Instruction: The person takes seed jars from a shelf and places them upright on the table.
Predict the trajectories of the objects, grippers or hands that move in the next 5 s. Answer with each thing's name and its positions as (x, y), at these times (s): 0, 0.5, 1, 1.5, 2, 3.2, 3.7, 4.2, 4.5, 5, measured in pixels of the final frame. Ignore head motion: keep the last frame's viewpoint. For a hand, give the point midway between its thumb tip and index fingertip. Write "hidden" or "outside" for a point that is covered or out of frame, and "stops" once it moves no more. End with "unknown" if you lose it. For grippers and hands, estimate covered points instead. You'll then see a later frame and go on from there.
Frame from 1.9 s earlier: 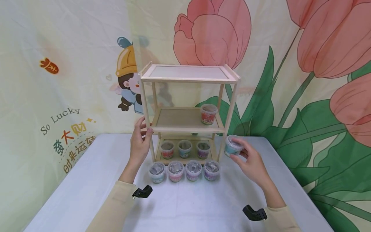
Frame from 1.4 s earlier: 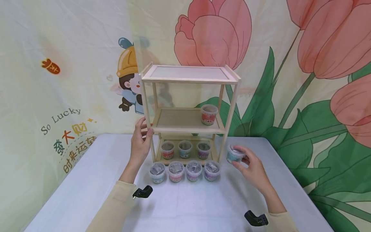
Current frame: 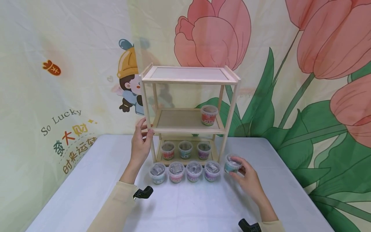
seed jar with teal label: (232, 165) (231, 167) (231, 169) (231, 170) (229, 172) stops
right hand: (230, 166) (229, 169) (228, 171) (227, 172) (226, 174) (228, 168) (224, 148) (208, 125) (206, 116) (204, 111)

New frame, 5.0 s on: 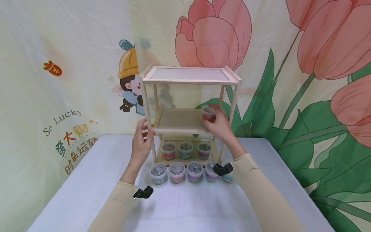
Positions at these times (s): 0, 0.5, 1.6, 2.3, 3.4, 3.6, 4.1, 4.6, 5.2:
seed jar with red label: (209, 115) (208, 116) (199, 118) (189, 131) (181, 158) (181, 162) (178, 171) (175, 175) (172, 179)
right hand: (205, 112) (203, 114) (193, 119) (183, 134) (175, 162) (175, 165) (172, 174) (169, 178) (166, 182)

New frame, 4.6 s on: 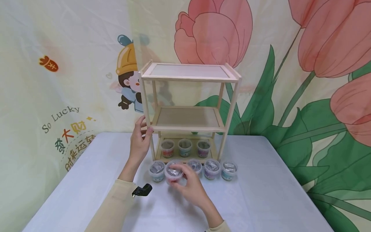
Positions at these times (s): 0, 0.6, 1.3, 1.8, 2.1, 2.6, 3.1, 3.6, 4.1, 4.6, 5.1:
seed jar with red label: (174, 173) (171, 177) (167, 183) stops
right hand: (168, 176) (165, 180) (161, 185) (160, 189) (160, 189) (162, 190) (165, 189) (174, 174) (175, 152) (169, 147) (166, 146)

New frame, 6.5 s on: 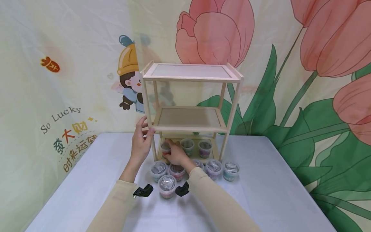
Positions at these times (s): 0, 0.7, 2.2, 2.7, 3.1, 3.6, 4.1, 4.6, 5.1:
seed jar with red label: (166, 149) (166, 151) (183, 157) (187, 162) (188, 168) (189, 173) (191, 176) (189, 181) (187, 184)
right hand: (163, 149) (161, 150) (180, 158) (184, 163) (185, 169) (186, 174) (188, 177) (185, 182) (185, 186)

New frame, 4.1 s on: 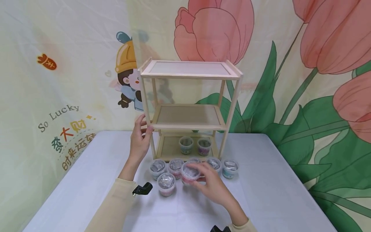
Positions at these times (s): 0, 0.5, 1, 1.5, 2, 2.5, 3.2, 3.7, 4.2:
seed jar with red label: (190, 174) (188, 179) (186, 182) stops
right hand: (187, 175) (184, 180) (184, 184) (184, 186) (184, 186) (184, 185) (188, 185) (194, 166) (188, 147)

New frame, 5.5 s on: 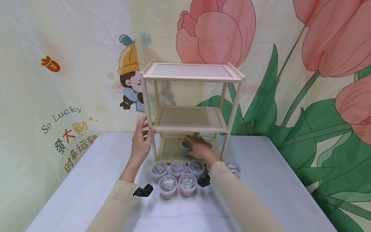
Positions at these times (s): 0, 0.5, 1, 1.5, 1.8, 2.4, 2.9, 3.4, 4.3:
seed jar with teal label: (186, 148) (185, 147) (186, 146) (193, 148) (199, 152) (210, 163) (214, 170) (213, 174) (210, 184)
right hand: (183, 148) (181, 148) (181, 146) (189, 149) (194, 154) (205, 165) (209, 173) (209, 178) (206, 187)

